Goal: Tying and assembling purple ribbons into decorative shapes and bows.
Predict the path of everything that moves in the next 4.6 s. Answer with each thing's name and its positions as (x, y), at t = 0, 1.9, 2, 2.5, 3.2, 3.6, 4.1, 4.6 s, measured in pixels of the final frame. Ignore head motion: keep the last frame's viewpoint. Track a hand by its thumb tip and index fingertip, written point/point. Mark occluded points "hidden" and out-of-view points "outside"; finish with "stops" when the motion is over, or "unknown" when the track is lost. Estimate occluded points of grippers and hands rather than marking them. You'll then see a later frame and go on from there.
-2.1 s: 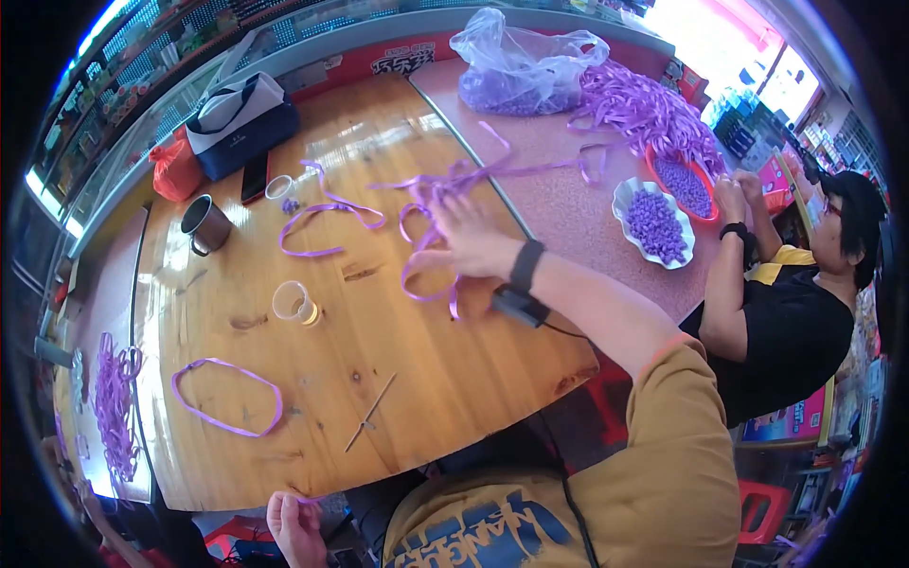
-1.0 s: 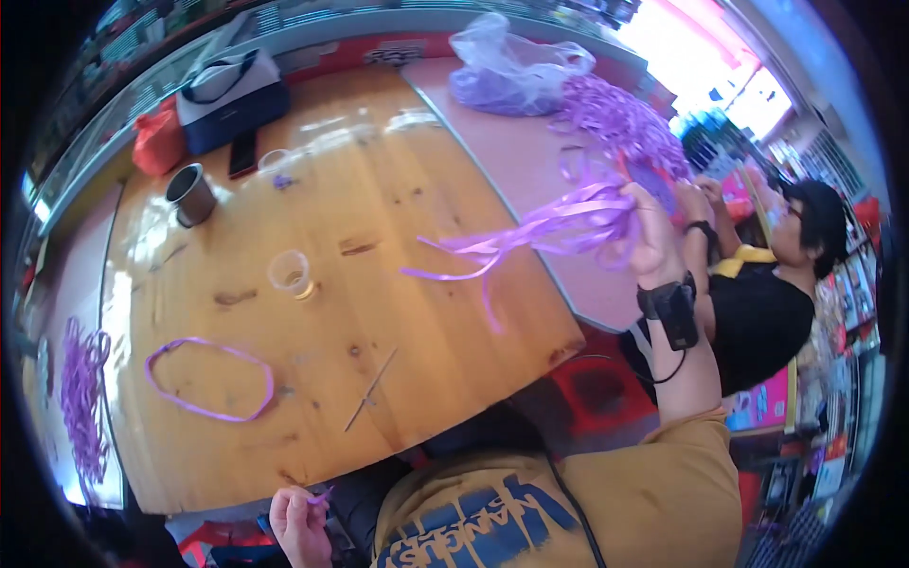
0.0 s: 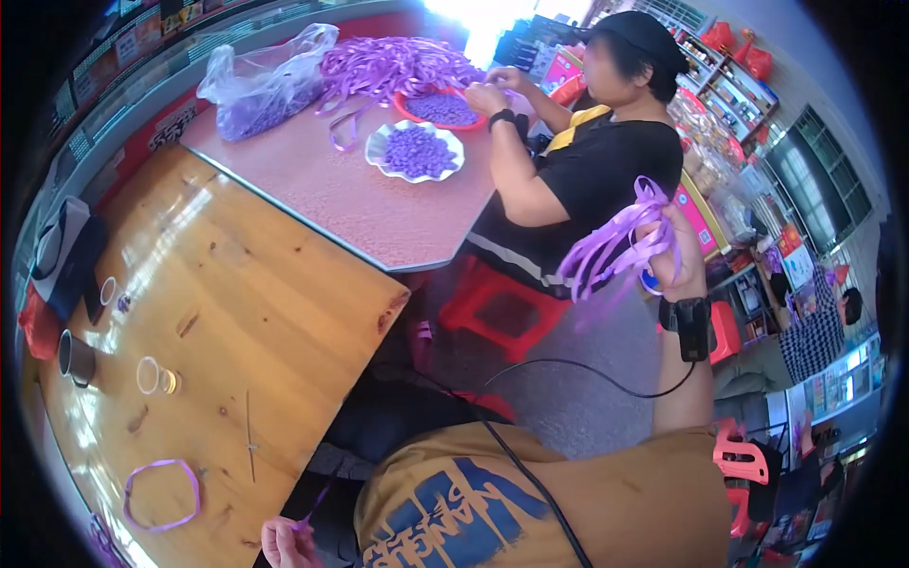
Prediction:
tangled bunch of purple ribbons: (619, 241) (266, 303) stops
purple ribbon with bead: (305, 521) (322, 501) (329, 505) (308, 458) (336, 447) (340, 455) (319, 473) (338, 457)
left hand: (278, 523)/(291, 527) (328, 517)/(328, 520) (324, 513)/(320, 516) (192, 567)/outside outside outside (311, 505)/(296, 494) outside
right hand: (660, 206)/(655, 198) (329, 497)/(301, 482) (337, 509)/(315, 502) (415, 349)/(411, 351) (436, 340)/(405, 296) (434, 342)/(426, 321) (353, 461)/(345, 454) (358, 445)/(353, 441)

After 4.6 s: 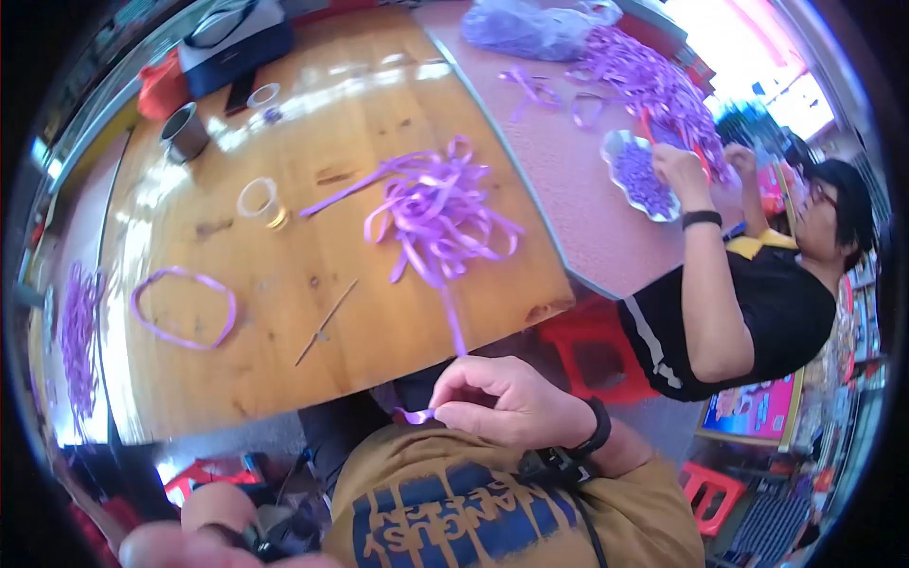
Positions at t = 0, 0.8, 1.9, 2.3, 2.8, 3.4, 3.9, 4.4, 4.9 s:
purple ribbon with bead: (416, 416) (488, 293) (482, 306) (483, 308) (484, 312) (482, 309) (489, 300) (483, 345) (447, 322)
loose purple ribbon strand: (531, 88) (545, 79) (520, 135) (501, 182) (435, 209) (404, 138) (403, 155) hidden hidden
left hand: outside (535, 110)/(537, 114) (504, 159)/(486, 136) (430, 267)/(443, 229) (397, 251)/(404, 216) (330, 132)/(363, 146) (359, 155)/(375, 152) (457, 366)/(464, 367) (289, 407)/(295, 415)
right hand: (447, 420)/(442, 411) (506, 291)/(506, 284) (508, 303)/(505, 297) (509, 302)/(509, 297) (516, 304)/(516, 297) (516, 296)/(515, 289) (515, 293)/(513, 287) (509, 355)/(506, 323) (620, 236)/(618, 228)

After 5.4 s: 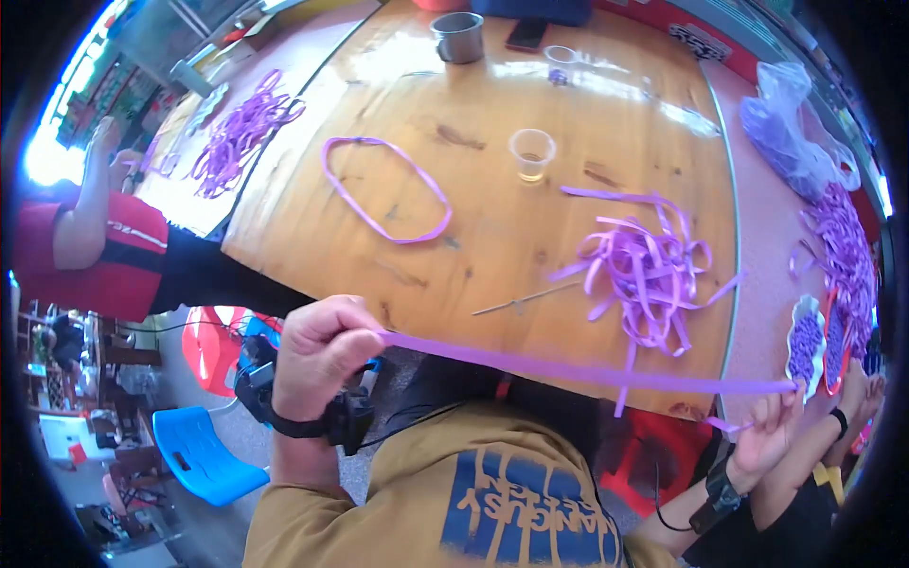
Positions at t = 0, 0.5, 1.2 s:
purple ribbon with bead: (582, 373) (652, 362) (629, 359)
left hand: (377, 337)/(376, 342) (548, 381)/(552, 349) (521, 365)/(523, 374)
right hand: (801, 395)/(795, 389) (762, 390)/(759, 370) (734, 357)/(729, 346)

